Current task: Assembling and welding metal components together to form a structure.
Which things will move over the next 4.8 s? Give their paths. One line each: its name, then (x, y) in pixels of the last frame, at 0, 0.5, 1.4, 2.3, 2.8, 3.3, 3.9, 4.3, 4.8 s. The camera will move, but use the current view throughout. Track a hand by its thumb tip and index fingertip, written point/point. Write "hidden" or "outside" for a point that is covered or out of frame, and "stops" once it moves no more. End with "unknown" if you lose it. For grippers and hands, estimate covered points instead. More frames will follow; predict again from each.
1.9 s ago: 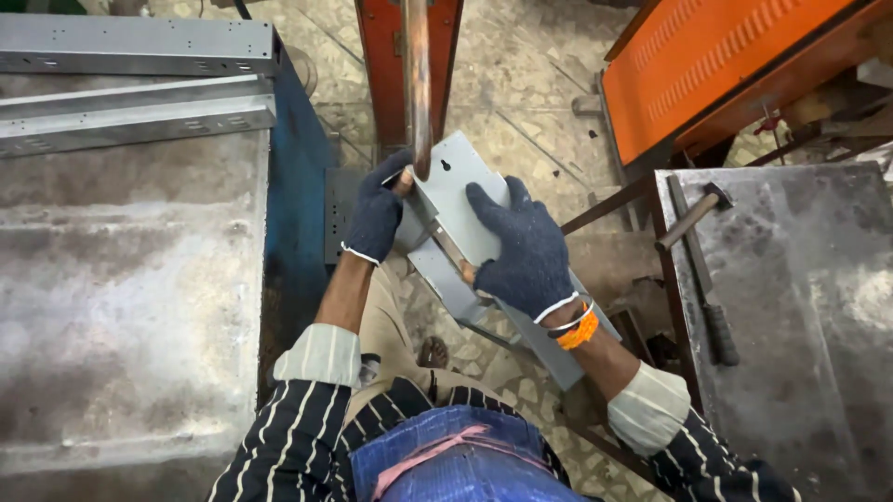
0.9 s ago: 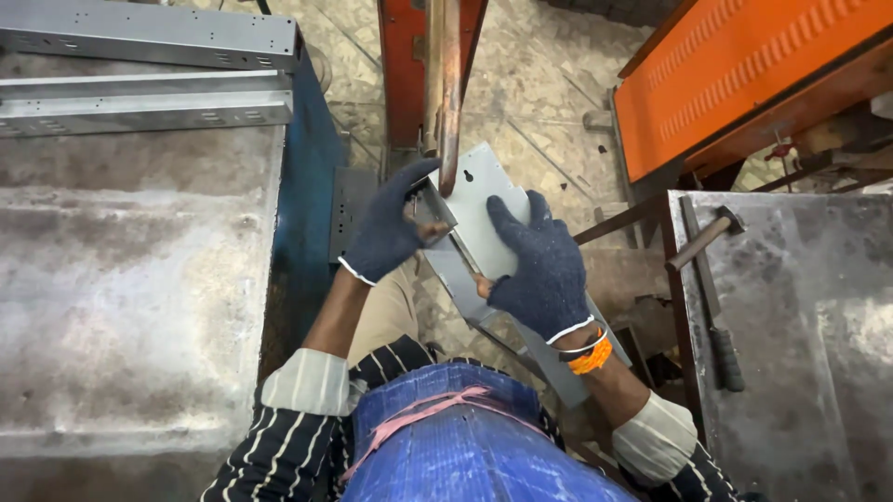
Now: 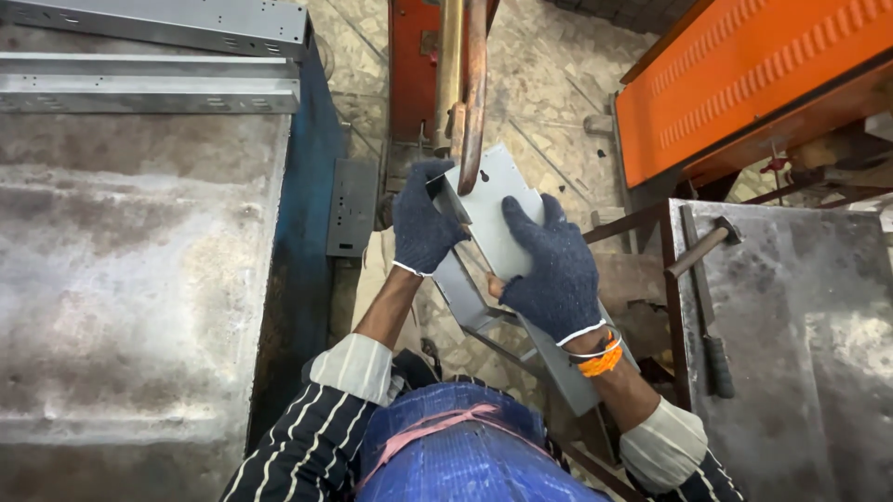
gray rectangular sheet-metal frame: (516, 286) (518, 288) (519, 287) (537, 252) (552, 241) (543, 263) (501, 290) (507, 305) (527, 345)
left hand: (476, 222)/(448, 168) (475, 216)/(448, 170) (472, 224)/(451, 169) (482, 224)/(444, 169) (485, 225)/(438, 180) (481, 224)/(442, 171) (474, 238)/(457, 173) (459, 255)/(446, 186) (427, 274)/(434, 251)
right hand: (493, 288)/(507, 202) (493, 288)/(507, 204) (494, 289)/(509, 202) (515, 262)/(513, 178) (533, 270)/(511, 186) (513, 274)/(511, 194) (478, 282)/(529, 195) (471, 286)/(540, 198) (473, 334)/(535, 243)

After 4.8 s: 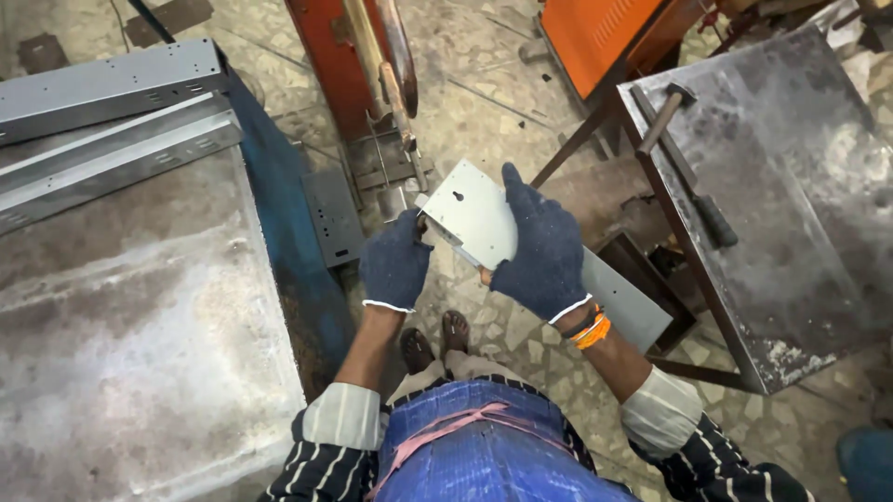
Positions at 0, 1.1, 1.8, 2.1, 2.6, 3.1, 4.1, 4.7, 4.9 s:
gray rectangular sheet-metal frame: (537, 262) (523, 260) (463, 262) (436, 247) (469, 269) (457, 262) (414, 314) (411, 255) (395, 243)
small flat metal strip: hidden (363, 217) (502, 187) (513, 216) (484, 207) (424, 189) (390, 185) (368, 143) (354, 125)
left hand: (426, 239)/(424, 215) (373, 233)/(386, 240) (499, 219)/(492, 211) (509, 238)/(508, 212) (480, 245)/(481, 218) (434, 227)/(432, 201) (393, 203)/(405, 227) (368, 160)/(383, 185) (354, 143)/(371, 171)
right hand: (487, 269)/(511, 164) (606, 289)/(632, 157) (548, 266)/(555, 195) (513, 263)/(504, 245) (513, 275)/(518, 255) (488, 275)/(495, 252) (507, 243)/(481, 229) (443, 225)/(458, 145) (427, 215)/(445, 124)

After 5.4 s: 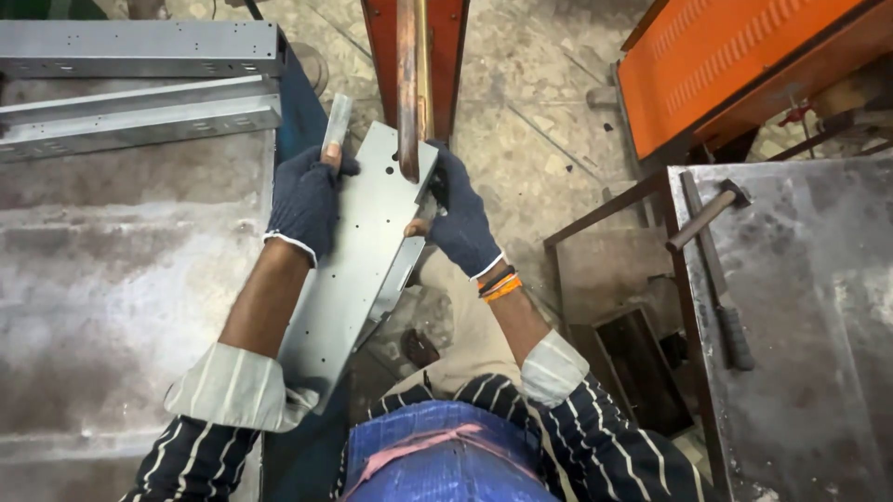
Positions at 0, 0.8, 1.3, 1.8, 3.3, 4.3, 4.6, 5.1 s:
gray rectangular sheet-metal frame: (352, 268) (366, 278) (361, 277) (361, 281) (366, 286) (358, 300) stops
small flat metal strip: (336, 125) (383, 240) (476, 198) (453, 179) (442, 170) (435, 186) hidden hidden
left hand: (335, 141)/(352, 170) (365, 251)/(370, 241) (373, 228)/(358, 168) (369, 219)/(359, 177) (373, 208)/(362, 175) (364, 222)/(361, 188) stops
right hand: (398, 234)/(431, 145) (413, 249)/(428, 229) (482, 205)/(480, 193) (460, 183)/(456, 167) (440, 173)/(427, 161) (436, 194)/(428, 172) (390, 241)/(423, 176) (398, 225)/(428, 176)

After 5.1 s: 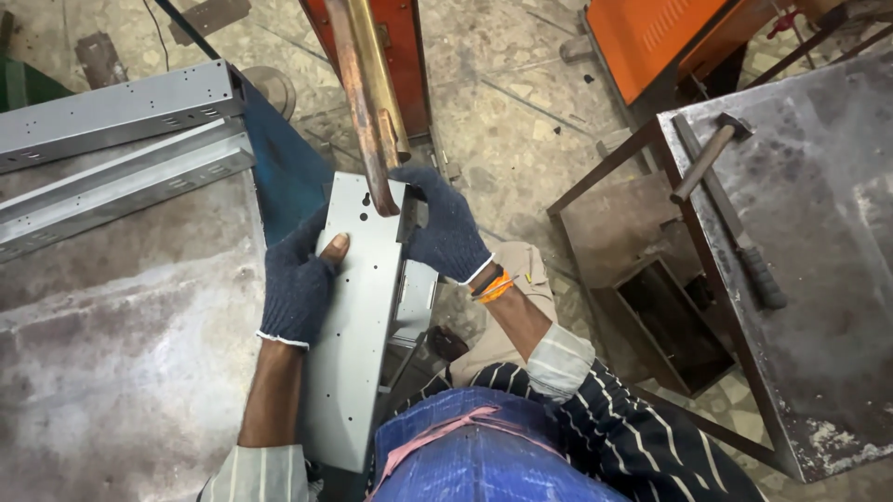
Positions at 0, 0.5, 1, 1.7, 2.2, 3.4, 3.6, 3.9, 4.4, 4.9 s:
right hand: (378, 234)/(396, 176) (384, 228)/(398, 173) (407, 225)/(397, 177) (409, 189)/(396, 178) (408, 193)/(397, 182) (386, 237)/(405, 177) (386, 235)/(406, 176) (384, 245)/(404, 178) (381, 234)/(403, 174) (384, 227)/(402, 173)

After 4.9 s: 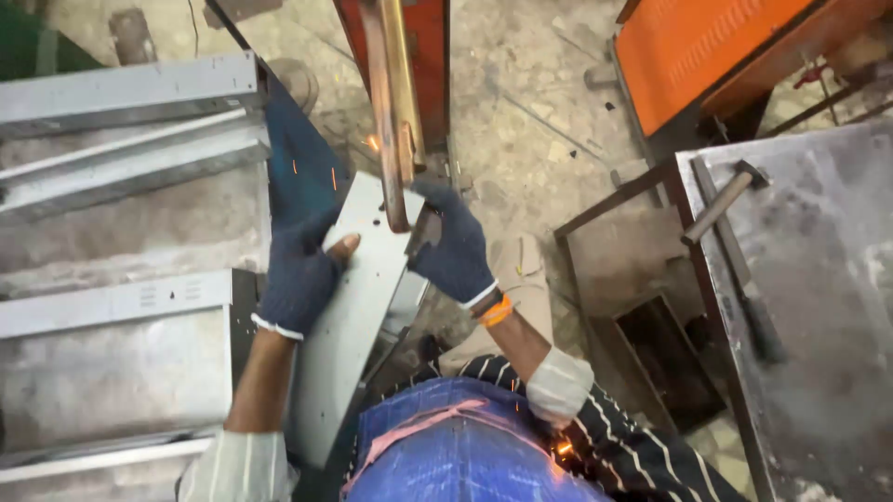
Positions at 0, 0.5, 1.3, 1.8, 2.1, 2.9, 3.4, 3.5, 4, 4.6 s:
gray rectangular sheet-metal frame: (353, 318) (358, 308) (297, 303) (325, 324) (367, 359) (499, 401) (582, 321) (622, 316) (881, 420) outside
small flat metal strip: hidden hidden hidden hidden hidden hidden (623, 214) (645, 196) (732, 209) (751, 190)
left hand: (357, 237)/(351, 208) (363, 220)/(356, 189) (351, 223)/(326, 194) (338, 215)/(337, 225) (352, 251)/(346, 278) (522, 301)/(512, 276) (633, 234)/(615, 254) (656, 218)/(637, 240) (783, 225)/(757, 190) (772, 195)/(763, 190)
right hand: (392, 246)/(416, 195) (405, 236)/(422, 182) (413, 295)/(424, 231) (429, 283)/(438, 227) (459, 264)/(451, 238) (537, 289)/(534, 277) (639, 351)/(645, 332) (670, 355)/(676, 337) (814, 348)/(850, 381) outside

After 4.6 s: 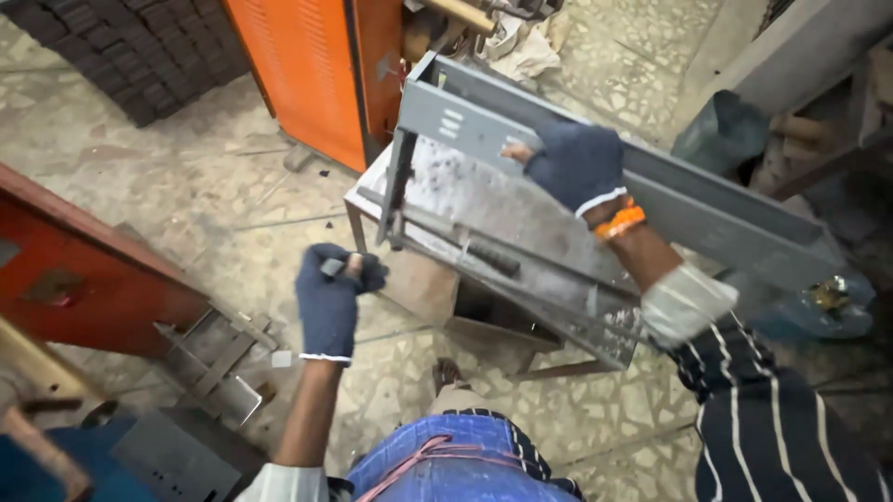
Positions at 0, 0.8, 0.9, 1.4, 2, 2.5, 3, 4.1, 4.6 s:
gray rectangular sheet-metal frame: (579, 230) (614, 105) (614, 96) (609, 85) (591, 86) stops
small flat metal strip: (336, 268) (453, 215) (454, 215) (443, 228) (410, 263) (308, 384) (289, 429) hidden outside
long flat file with dark handle: (440, 230) (440, 230) (440, 230) (440, 230) (440, 230) (440, 230) (414, 224) outside outside
hammer with wooden handle: (398, 223) (398, 223) (398, 223) (398, 223) (398, 223) (386, 200) (410, 211) stops
left hand: (354, 257)/(344, 260) (480, 207)/(459, 217) (481, 208)/(460, 217) (467, 219)/(449, 230) (426, 242)/(428, 268) (315, 359)/(330, 369) (296, 406)/(312, 417) outside outside
right hand: (503, 153)/(537, 143) (558, 89)/(575, 67) (554, 76)/(575, 58) (555, 56)/(578, 37) (461, 140)/(461, 138) (383, 249)/(376, 223) (427, 221)/(427, 215) outside/(127, 493) outside

